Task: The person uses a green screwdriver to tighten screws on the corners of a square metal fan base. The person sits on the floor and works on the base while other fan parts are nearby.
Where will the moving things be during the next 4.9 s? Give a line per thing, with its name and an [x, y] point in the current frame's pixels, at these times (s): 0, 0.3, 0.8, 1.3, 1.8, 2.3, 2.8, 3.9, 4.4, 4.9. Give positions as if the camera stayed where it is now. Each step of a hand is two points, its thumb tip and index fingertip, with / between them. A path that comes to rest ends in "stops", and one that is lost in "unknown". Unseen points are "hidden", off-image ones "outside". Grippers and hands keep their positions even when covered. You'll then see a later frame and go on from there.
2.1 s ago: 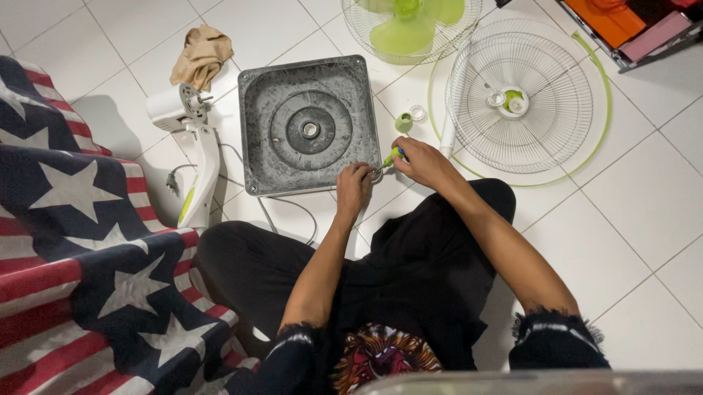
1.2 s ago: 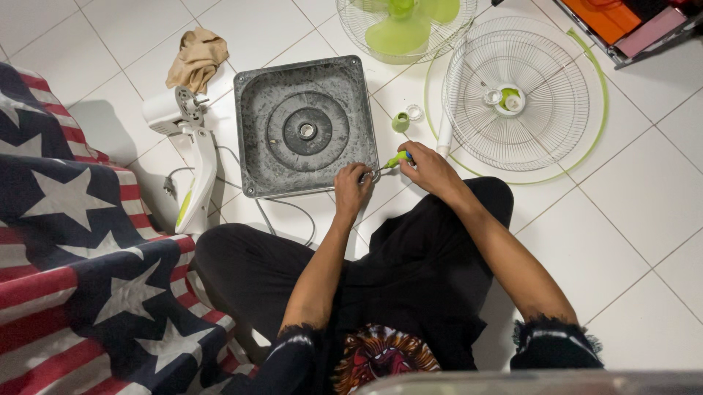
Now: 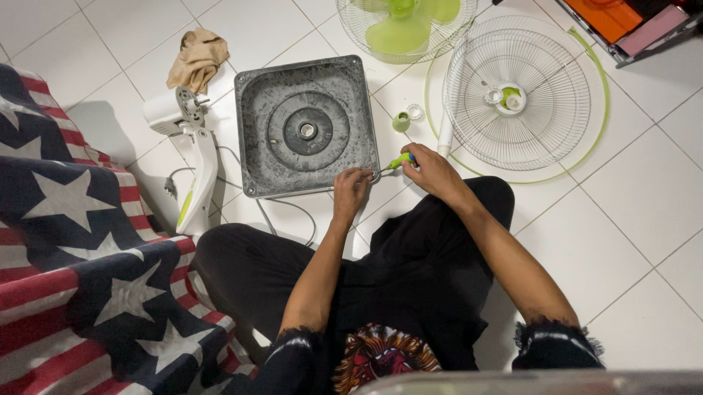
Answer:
green screwdriver: [397, 163] [398, 162] [416, 154] [412, 168] [402, 175] [401, 173] [404, 178] [409, 176] [403, 164] [397, 166]
small metal screw: hidden hidden [369, 168] [349, 158] [349, 161] [349, 164] [353, 170] [383, 167] [375, 164] [371, 168]
left hand: [370, 178]/[370, 170] [372, 180]/[373, 172] [368, 173]/[367, 167] [345, 163]/[346, 154] [343, 165]/[344, 157] [347, 167]/[348, 159] [350, 171]/[351, 164] [371, 169]/[382, 168] [372, 186]/[355, 161] [370, 182]/[359, 165]
right hand: [402, 164]/[404, 153] [404, 162]/[406, 152] [430, 155]/[431, 146] [432, 177]/[434, 162] [423, 185]/[424, 167] [423, 183]/[423, 168] [426, 179]/[422, 182] [414, 182]/[419, 173] [410, 169]/[412, 157] [401, 170]/[404, 160]

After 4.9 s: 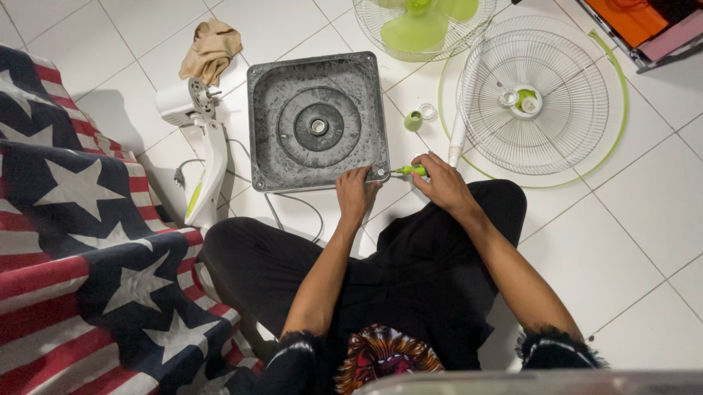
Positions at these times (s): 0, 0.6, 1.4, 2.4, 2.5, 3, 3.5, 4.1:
green screwdriver: [409, 170] [406, 170] [382, 159] stops
left hand: [379, 185]/[368, 167] [380, 184]/[369, 167] [379, 186]/[369, 168] [380, 184]/[370, 169] [380, 183]/[371, 169] [380, 183]/[370, 168] [380, 183]/[369, 168] [357, 188]/[354, 174]
right hand: [412, 175]/[416, 165] [410, 175]/[414, 164] [371, 160]/[381, 149] [384, 166]/[383, 147] [379, 161]/[386, 144] [378, 158]/[395, 143] [376, 162]/[390, 144] [384, 164]/[387, 144]

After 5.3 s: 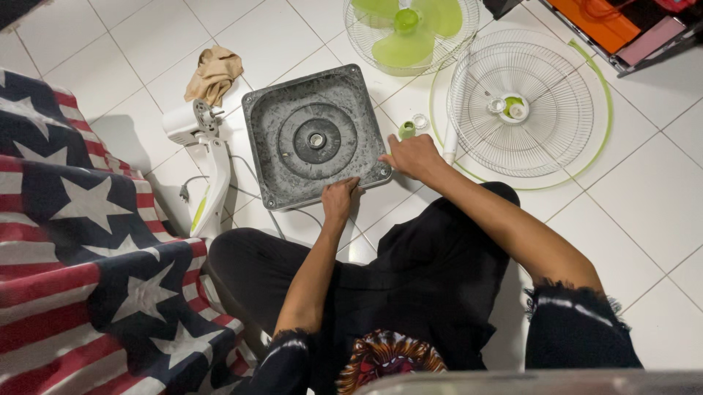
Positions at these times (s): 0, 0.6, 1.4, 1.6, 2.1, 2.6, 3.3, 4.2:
right hand: [382, 159]/[399, 144] [380, 164]/[393, 141] [379, 158]/[399, 151] [387, 167]/[392, 140] [385, 164]/[389, 139] [385, 166]/[390, 142] [392, 157]/[384, 143] [381, 159]/[404, 155]

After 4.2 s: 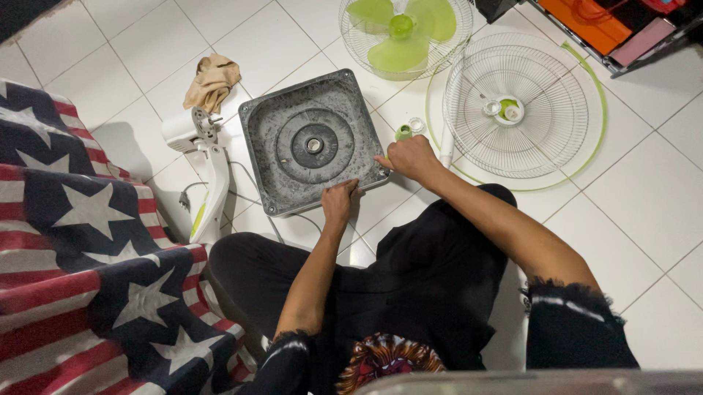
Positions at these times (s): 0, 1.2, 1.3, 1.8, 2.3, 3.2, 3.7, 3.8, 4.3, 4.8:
left hand: [361, 189]/[357, 182] [360, 191]/[357, 184] [362, 191]/[357, 178] [364, 186]/[361, 168] [366, 187]/[364, 168] [375, 187]/[367, 170] [377, 186]/[369, 168] stops
right hand: [378, 162]/[401, 157] [389, 164]/[390, 164] [388, 164]/[389, 164] [387, 165]/[385, 164] [388, 172]/[395, 167] [400, 179]/[402, 180] [398, 184]/[400, 182] [395, 184]/[396, 182] [393, 174]/[406, 179] [401, 177]/[404, 176]

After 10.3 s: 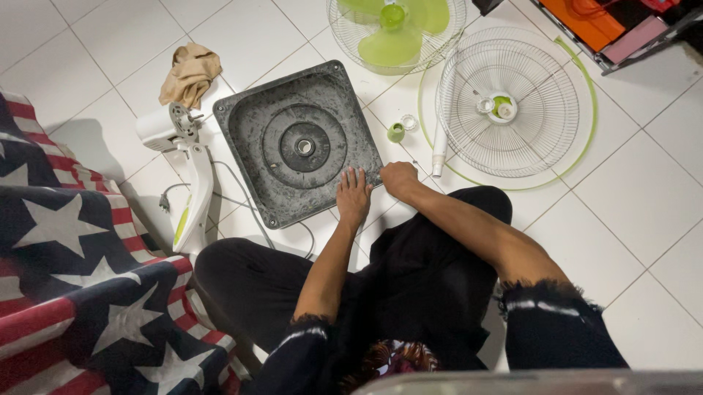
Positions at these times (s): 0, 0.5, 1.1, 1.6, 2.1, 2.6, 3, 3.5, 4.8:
green screwdriver: hidden hidden [392, 179] [432, 152] [425, 159] [420, 165] [419, 165] [422, 163] [396, 148]
small metal washer: hidden hidden hidden [408, 169] [408, 169] [408, 169] [408, 169] [408, 169] [381, 156]
left hand: [371, 185]/[360, 168] [370, 186]/[360, 169] [369, 185]/[360, 168] [368, 186]/[358, 170] [367, 176]/[358, 160] [288, 206]/[298, 196] [278, 232]/[293, 203] [306, 233]/[314, 206] [359, 182]/[351, 163]
right hand: [392, 180]/[392, 180] [390, 182]/[395, 175] [388, 187]/[400, 179] [428, 165]/[439, 167] [424, 169]/[429, 168] [422, 174]/[426, 172] [421, 175]/[426, 173] [424, 172]/[429, 171] [385, 155]/[392, 167]

